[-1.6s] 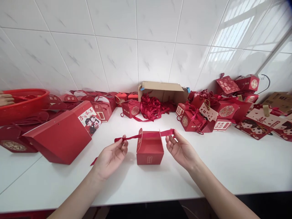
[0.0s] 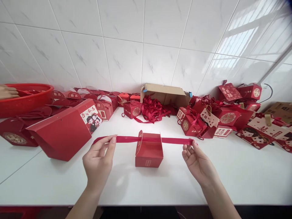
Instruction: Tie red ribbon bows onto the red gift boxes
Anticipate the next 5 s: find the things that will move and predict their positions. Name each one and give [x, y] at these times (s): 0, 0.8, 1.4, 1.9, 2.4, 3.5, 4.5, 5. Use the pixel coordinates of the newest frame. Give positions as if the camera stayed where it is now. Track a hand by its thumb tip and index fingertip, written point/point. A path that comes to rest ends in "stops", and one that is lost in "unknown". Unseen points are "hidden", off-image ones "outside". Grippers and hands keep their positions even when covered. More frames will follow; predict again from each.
small red gift box with flaps: [149, 151] [149, 151] [151, 155] [153, 156] [153, 155] [151, 150] stops
red satin ribbon: [149, 140] [154, 138] [141, 120] [145, 116] [163, 99] [152, 132] [152, 141] [152, 142]
left hand: [115, 139]/[114, 136] [116, 130]/[111, 129] [138, 89]/[127, 70] [150, 82]/[146, 82] [167, 102]/[158, 95] [116, 120]/[120, 117] [148, 143]/[141, 138] [150, 143]/[146, 145]
right hand: [192, 142]/[192, 142] [205, 135]/[205, 134] [187, 95]/[184, 95] [184, 93]/[179, 93] [171, 98]/[166, 96] [192, 131]/[192, 135] [158, 143]/[160, 140] [163, 135]/[164, 147]

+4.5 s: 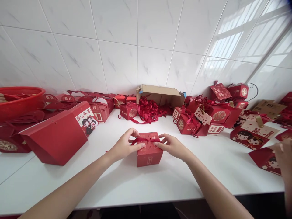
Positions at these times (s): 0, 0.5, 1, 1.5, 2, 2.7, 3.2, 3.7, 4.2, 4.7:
red satin ribbon: [148, 141] [149, 141] [150, 143] [158, 137] [154, 135] [148, 137] [155, 129] [151, 134] [148, 137] [149, 138]
left hand: [145, 143]/[138, 138] [147, 143]/[143, 145] [145, 144]/[133, 147] [158, 144]/[152, 138] [152, 132]/[150, 127] [143, 136]/[138, 147] [159, 118]/[162, 120] [147, 135]/[142, 139] [147, 138]/[146, 139] [142, 139]/[148, 139]
right hand: [155, 143]/[156, 140] [159, 135]/[161, 147] [161, 143]/[169, 148] [167, 134]/[167, 140] [156, 137]/[152, 136] [152, 138]/[148, 139] [148, 140]/[149, 145] [151, 135]/[153, 139] [148, 140]/[147, 138] [152, 138]/[148, 141]

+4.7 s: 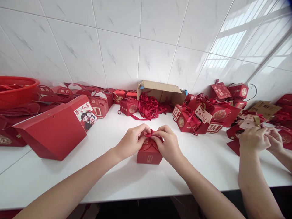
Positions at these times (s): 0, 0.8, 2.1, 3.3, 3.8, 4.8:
red satin ribbon: [151, 134] [152, 134] [151, 141] [150, 141] [150, 141] [154, 139]
left hand: [144, 135]/[150, 135] [151, 134]/[150, 134] [144, 135]/[147, 137] [149, 134]/[147, 137] [154, 133]/[153, 136] [154, 140]/[150, 136]
right hand: [153, 135]/[150, 137] [153, 131]/[147, 136] [162, 138]/[148, 135] [157, 146]/[149, 146] [156, 146]/[150, 147] [159, 137]/[159, 131]

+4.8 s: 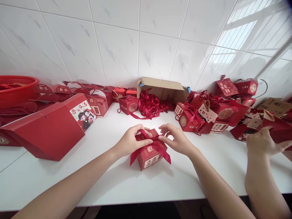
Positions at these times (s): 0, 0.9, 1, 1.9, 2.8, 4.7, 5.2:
small red gift box with flaps: [150, 150] [150, 150] [150, 150] [146, 153] [148, 154] [157, 156] [243, 143]
red satin ribbon: [153, 140] [152, 140] [152, 140] [144, 140] [152, 145] [160, 146] [250, 136]
plain red folded gift box: [45, 133] [45, 133] [45, 133] [45, 133] [45, 133] [45, 133] [81, 138]
left hand: [153, 141]/[149, 137] [153, 139]/[147, 137] [153, 140]/[147, 137] [143, 139]/[150, 136] [153, 146]/[148, 138] [125, 120]/[125, 120] unknown
right hand: [159, 138]/[159, 132] [163, 133]/[166, 135] [162, 134]/[164, 136] [140, 169]/[138, 146] [150, 163]/[146, 165] [155, 153]/[154, 139] [203, 162]/[193, 147]

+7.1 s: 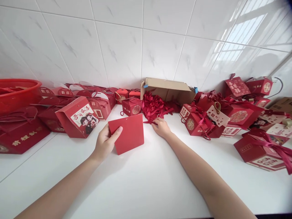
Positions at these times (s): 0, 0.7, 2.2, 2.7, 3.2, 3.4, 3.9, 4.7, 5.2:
plain red folded gift box: [128, 133] [128, 132] [140, 136] [162, 140] [159, 140] [171, 136] [161, 142] [153, 153] [158, 150]
red gift box with cartoon couple: [78, 118] [78, 118] [78, 118] [78, 118] [78, 118] [78, 118] [78, 118] [66, 117] [68, 127]
plain red folded gift box: hidden hidden hidden hidden [4, 156] [4, 156] [27, 150] [88, 121] [91, 139]
pile of red ribbons: [155, 108] [154, 109] [153, 107] [146, 113] stops
left hand: [122, 127]/[122, 126] [122, 127]/[121, 123] [136, 141]/[136, 134] [148, 147]/[149, 139] unknown
right hand: [153, 124]/[152, 122] [168, 115]/[171, 113] [156, 122]/[150, 118] [171, 172]/[166, 134] [164, 152]/[165, 137] [178, 141]/[176, 137] [169, 153]/[165, 152] [165, 162]/[161, 166] [167, 159]/[165, 164]

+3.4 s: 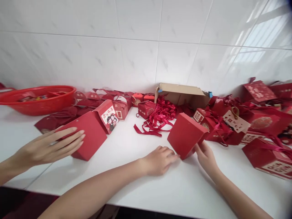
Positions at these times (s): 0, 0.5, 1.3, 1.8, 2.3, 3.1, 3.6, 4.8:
plain red folded gift box: [186, 136] [177, 141] [171, 150] [174, 147] [188, 137] [225, 145] [228, 163] [210, 124]
red gift box with cartoon couple: [107, 117] [107, 117] [98, 115] [102, 123] [155, 130] [169, 144] [174, 153] [180, 123]
plain red folded gift box: [87, 135] [79, 136] [115, 120] [118, 133] [171, 146] [197, 158] [198, 158] [197, 123]
left hand: [171, 169]/[180, 158] [82, 149]/[52, 144] [119, 130]/[105, 128] [119, 145]/[108, 137] [168, 162]/[157, 137] [165, 170]/[156, 128] [170, 178]/[165, 135] [176, 141]/[173, 131]
right hand: [193, 142]/[190, 139] [184, 153]/[179, 152] [181, 161]/[177, 165] [182, 158]/[180, 163] [191, 151]/[192, 158] [223, 162]/[218, 163] [231, 188]/[220, 175] [205, 143]/[209, 151]

